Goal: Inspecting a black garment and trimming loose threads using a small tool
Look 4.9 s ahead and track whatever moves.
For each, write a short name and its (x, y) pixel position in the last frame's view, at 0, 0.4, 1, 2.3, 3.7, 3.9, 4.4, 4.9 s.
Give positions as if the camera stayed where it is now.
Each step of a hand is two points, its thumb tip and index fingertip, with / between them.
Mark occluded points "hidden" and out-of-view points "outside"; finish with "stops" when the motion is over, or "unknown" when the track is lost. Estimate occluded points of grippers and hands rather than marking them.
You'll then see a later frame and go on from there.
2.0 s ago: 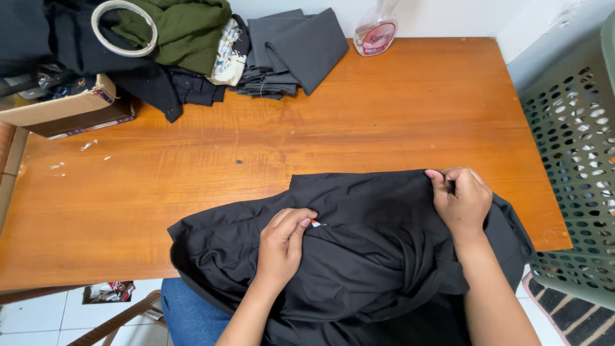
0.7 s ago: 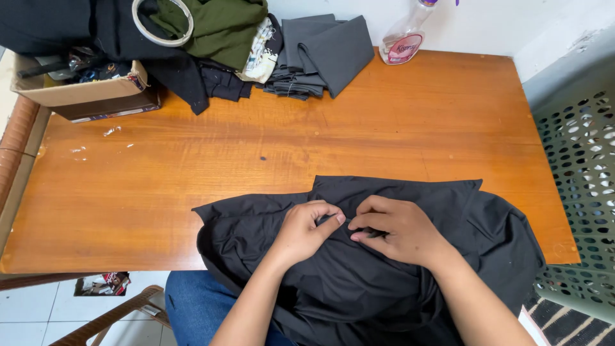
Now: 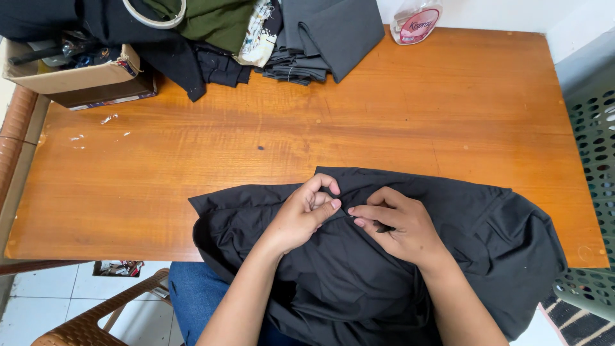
black thread snips: (381, 227) (381, 220) (382, 216) (400, 213) (362, 216) (361, 217) (357, 218) (393, 215)
left hand: (336, 205)/(338, 195) (336, 205)/(339, 201) (342, 215)/(350, 217) (341, 214)/(342, 219) (346, 212)/(349, 220) (346, 211)/(349, 219) (347, 210)/(350, 218) (333, 202)/(340, 212)
right hand: (359, 217)/(352, 216) (357, 211)/(353, 211) (362, 210)/(357, 214) (407, 215)/(386, 202) (362, 216)/(367, 218) (361, 214)/(366, 220) (360, 215)/(362, 218) (378, 213)/(382, 206)

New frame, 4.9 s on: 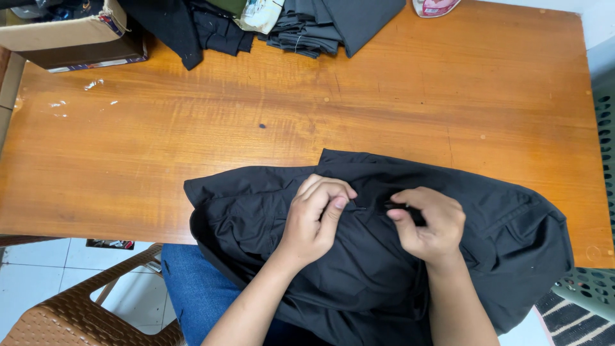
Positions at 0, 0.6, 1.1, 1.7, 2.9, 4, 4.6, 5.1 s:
black shirt: (373, 250) (375, 253) (375, 253) (374, 261) (381, 273) (378, 267) (379, 267) (362, 271)
black thread snips: (406, 210) (439, 197) (443, 202) (502, 264) (422, 305) (399, 276) (502, 287) (513, 324)
left hand: (342, 194)/(349, 205) (45, 257)/(4, 253) (184, 221)/(187, 219) (398, 212)/(395, 199) (381, 281)/(377, 282) (371, 269)/(373, 273) (322, 274)/(326, 288) (359, 334)/(357, 336)
right hand: (389, 207)/(393, 199) (452, 195)/(425, 187) (477, 198)/(425, 187) (459, 247)/(488, 273) (402, 295)/(442, 340) (399, 285)/(402, 274) (500, 295)/(491, 249) (569, 326)/(506, 311)

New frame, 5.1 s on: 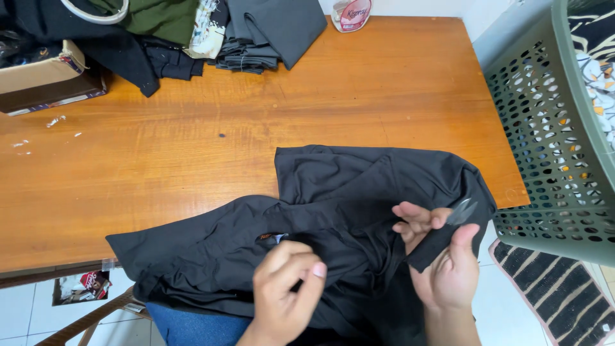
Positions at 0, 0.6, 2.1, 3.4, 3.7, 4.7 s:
black shirt: (336, 242) (336, 242) (372, 188) (367, 283) (371, 299) (370, 283)
black thread snips: (440, 237) (432, 318) outside outside outside outside
left hand: (320, 263)/(321, 270) (279, 328)/(272, 320) unknown
right hand: (475, 226)/(434, 229) (405, 299)/(399, 341) outside outside outside outside

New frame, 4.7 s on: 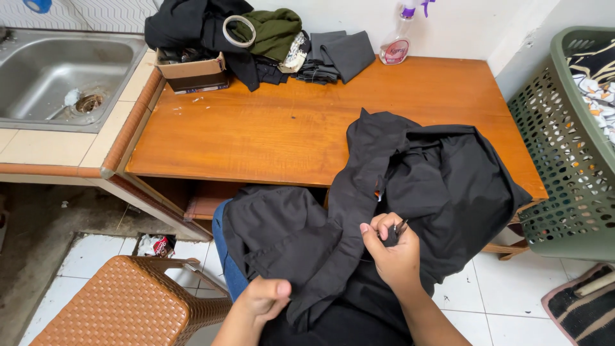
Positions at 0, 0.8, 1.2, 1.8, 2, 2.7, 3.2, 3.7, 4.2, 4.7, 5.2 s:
black shirt: (389, 202) (395, 206) (391, 205) (384, 209) stops
black thread snips: (395, 234) (402, 234) (402, 234) (391, 271) (377, 285) (368, 279) (366, 277) (366, 277) (366, 275) stops
left hand: (286, 288)/(304, 252) (340, 301)/(333, 270) (318, 264)/(341, 253) (339, 270)/(333, 248) (343, 279)/(336, 250) (349, 287)/(342, 260) (347, 286)/(340, 260) (347, 285)/(339, 257) stops
right hand: (365, 227)/(385, 241) (370, 227)/(391, 242) (367, 230)/(392, 243) (397, 283)/(375, 264) (376, 295)/(365, 277) (367, 284)/(363, 271) (364, 281)/(361, 272) (362, 280)/(361, 273) (364, 277)/(361, 275) (361, 279)/(360, 278) (361, 276)/(360, 272)

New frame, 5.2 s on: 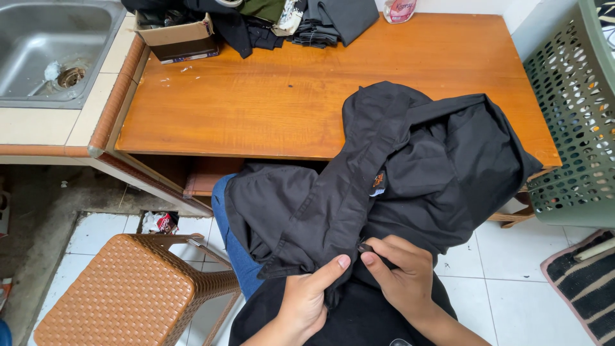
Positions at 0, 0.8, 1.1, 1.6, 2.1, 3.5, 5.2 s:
black shirt: (384, 185) (383, 185) (383, 185) (383, 187) (378, 196) (374, 176) (395, 215)
black thread snips: (367, 249) (365, 250) (366, 248) (398, 248) (512, 216) (538, 159) (538, 159)
left hand: (347, 258)/(342, 235) (348, 257)/(341, 235) (348, 257)/(342, 236) (308, 238)/(337, 224) (200, 229)/(254, 193) (243, 238)/(263, 209) (318, 234)/(304, 242)
right hand: (364, 253)/(362, 249) (362, 253)/(364, 252) (364, 250)/(364, 252) (371, 234)/(369, 237) (540, 200)/(509, 201) (308, 239)/(316, 241) outside/(397, 321)

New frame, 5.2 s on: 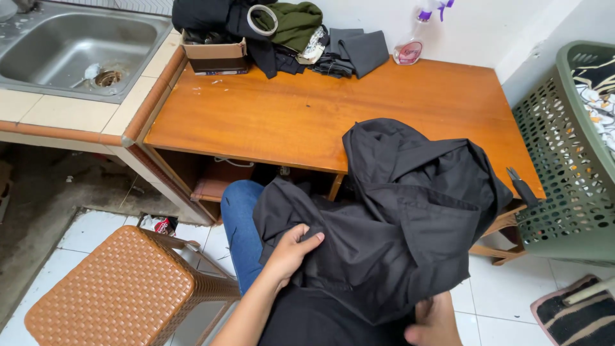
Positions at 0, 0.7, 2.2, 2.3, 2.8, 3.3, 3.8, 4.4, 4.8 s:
black shirt: (394, 221) (379, 197) (393, 198) (393, 196) (386, 201) (385, 204) (390, 205) stops
black thread snips: (523, 188) (523, 188) (523, 188) (523, 188) (523, 188) (523, 188) (514, 176) (521, 180) (469, 202)
left hand: (322, 235)/(309, 241) (285, 228)/(290, 215) (300, 235)/(287, 208) (300, 235)/(280, 198) (335, 274)/(316, 290) (348, 291)/(343, 276) (342, 267)/(337, 282) (348, 258)/(349, 265) (349, 262)/(349, 269)
right hand: outside/(391, 320) (451, 209)/(443, 219) (398, 254)/(389, 253) (395, 258)/(383, 262) (384, 272)/(379, 276) (385, 270)/(388, 271) (519, 187)/(532, 169) (525, 198)/(530, 175) (454, 197)/(464, 190)

